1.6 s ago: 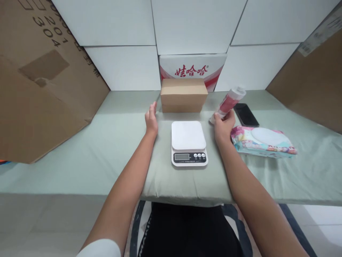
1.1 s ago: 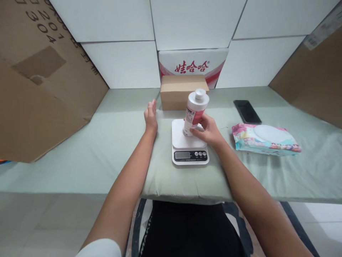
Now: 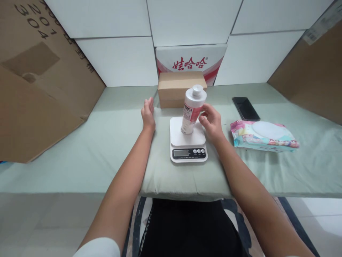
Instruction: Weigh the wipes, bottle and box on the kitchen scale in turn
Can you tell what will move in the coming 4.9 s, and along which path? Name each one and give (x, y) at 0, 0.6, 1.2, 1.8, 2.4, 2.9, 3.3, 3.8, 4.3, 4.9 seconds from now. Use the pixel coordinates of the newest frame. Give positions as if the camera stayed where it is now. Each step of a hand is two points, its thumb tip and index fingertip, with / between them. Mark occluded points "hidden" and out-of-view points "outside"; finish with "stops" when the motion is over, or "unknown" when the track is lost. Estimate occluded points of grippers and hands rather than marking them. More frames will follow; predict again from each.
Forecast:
white bottle with pink label: (192, 111) (221, 95) (223, 96) (223, 97) (226, 95) stops
colorful pack of wet wipes: (264, 136) (264, 136) (264, 136) (264, 136) (264, 136) (264, 136) (201, 115) (190, 122) stops
left hand: (144, 98)/(153, 96) (144, 98)/(153, 96) (144, 99)/(152, 96) (144, 98)/(153, 95) (239, 145)/(233, 115) (250, 150)/(249, 120) (195, 133)/(187, 98) (184, 136)/(178, 107) (158, 114)/(163, 109) (154, 114)/(160, 119)
right hand: (197, 117)/(195, 106) (210, 105)/(214, 99) (213, 105)/(219, 99) (214, 107)/(227, 95) (290, 135)/(304, 120) (269, 137)/(274, 122) (213, 116)/(219, 99) (197, 123)/(202, 109) (226, 111)/(213, 108) (224, 108)/(212, 116)

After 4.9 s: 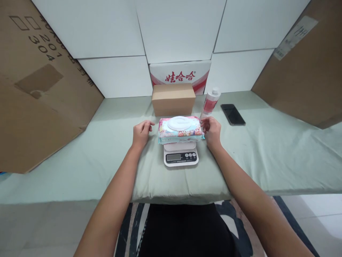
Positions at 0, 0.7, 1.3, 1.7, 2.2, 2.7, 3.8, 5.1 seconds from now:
white bottle with pink label: (210, 104) (210, 104) (210, 104) (210, 104) (210, 104) (210, 104) (207, 105) (186, 117)
colorful pack of wet wipes: (181, 128) (181, 128) (181, 128) (180, 128) (183, 130) (262, 142) (256, 141) (256, 141)
left hand: (148, 122)/(154, 127) (148, 121)/(153, 127) (150, 121)/(154, 123) (170, 143)/(164, 114) (176, 145)/(170, 115) (249, 153)/(249, 127) (227, 231)/(222, 231) (226, 208)/(230, 212)
right hand: (210, 115)/(201, 122) (209, 116)/(201, 122) (205, 120)/(200, 120) (188, 139)/(191, 114) (190, 142)/(194, 114) (263, 151)/(271, 126) (192, 121)/(197, 114) (202, 123)/(204, 122)

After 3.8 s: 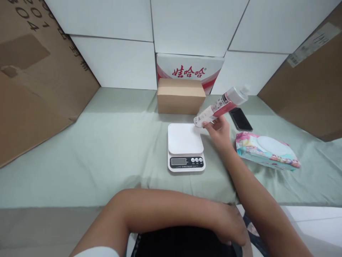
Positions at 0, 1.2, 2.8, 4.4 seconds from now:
white bottle with pink label: (220, 107) (192, 117) (229, 109) (235, 109)
left hand: (227, 241)/(223, 241) (228, 218)/(232, 221) unknown
right hand: (202, 123)/(206, 115) (209, 125)/(212, 125) (215, 120)/(224, 115) (206, 103)/(208, 99)

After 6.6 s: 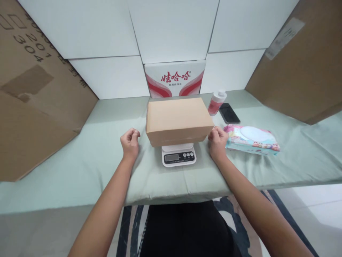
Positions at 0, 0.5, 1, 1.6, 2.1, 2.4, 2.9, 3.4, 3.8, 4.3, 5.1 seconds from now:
white bottle with pink label: (215, 104) (215, 104) (215, 104) (215, 104) (215, 104) (215, 106) (187, 115) (178, 120) (178, 120) (178, 120) (215, 103)
small brown cardboard box: (178, 121) (178, 121) (179, 121) (171, 101) stops
left hand: (138, 131)/(138, 139) (145, 133)/(139, 142) (146, 136)/(147, 133) (145, 106)/(154, 104) (158, 114)/(152, 105) (156, 120)/(153, 114) stops
right hand: (210, 129)/(213, 139) (207, 130)/(208, 136) (211, 132)/(207, 123) (187, 102)/(190, 96) (206, 114)/(214, 103) (206, 113)/(216, 106) (177, 129)/(180, 118) (175, 133)/(176, 117) (205, 111)/(206, 119) (189, 119)/(187, 119) (205, 112)/(210, 109)

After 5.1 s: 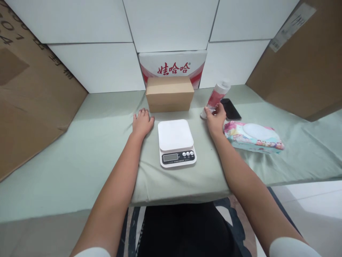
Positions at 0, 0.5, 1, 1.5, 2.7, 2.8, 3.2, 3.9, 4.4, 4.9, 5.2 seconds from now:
colorful pack of wet wipes: (254, 137) (254, 137) (254, 137) (254, 137) (254, 137) (255, 139) (252, 137) (179, 123) (177, 125) stops
left hand: (152, 117)/(148, 111) (152, 117)/(148, 110) (152, 116)/(148, 110) (152, 117)/(147, 110) (195, 140)/(199, 119) (214, 160)/(235, 147) (246, 155)/(228, 124) (173, 142)/(156, 108) (170, 143)/(157, 114) stops
right hand: (206, 107)/(210, 105) (202, 108)/(210, 103) (202, 108)/(209, 103) (202, 108)/(209, 104) (270, 135)/(277, 122) (278, 137)/(282, 127) (278, 136)/(273, 130) (197, 124)/(198, 108) (198, 125)/(196, 111) (202, 121)/(195, 111) (201, 120)/(195, 111)

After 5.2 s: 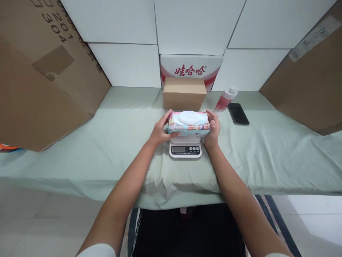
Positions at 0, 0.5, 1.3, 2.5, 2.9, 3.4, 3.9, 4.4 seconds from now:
white bottle with pink label: (224, 101) (224, 101) (224, 101) (224, 101) (225, 101) (207, 104) (192, 113) (191, 114)
colorful pack of wet wipes: (188, 123) (188, 123) (188, 122) (252, 137) stops
left hand: (180, 137)/(172, 110) (180, 136)/(172, 110) (180, 135)/(172, 110) (253, 163)/(259, 152) (223, 222)/(221, 227) (220, 232)/(218, 237) (221, 232)/(221, 239) (220, 231)/(221, 236)
right hand: (211, 120)/(205, 112) (211, 120)/(206, 112) (198, 125)/(203, 112) (274, 128)/(273, 120) (212, 109)/(222, 102) (194, 119)/(199, 109) (185, 129)/(188, 118) (191, 125)/(192, 113)

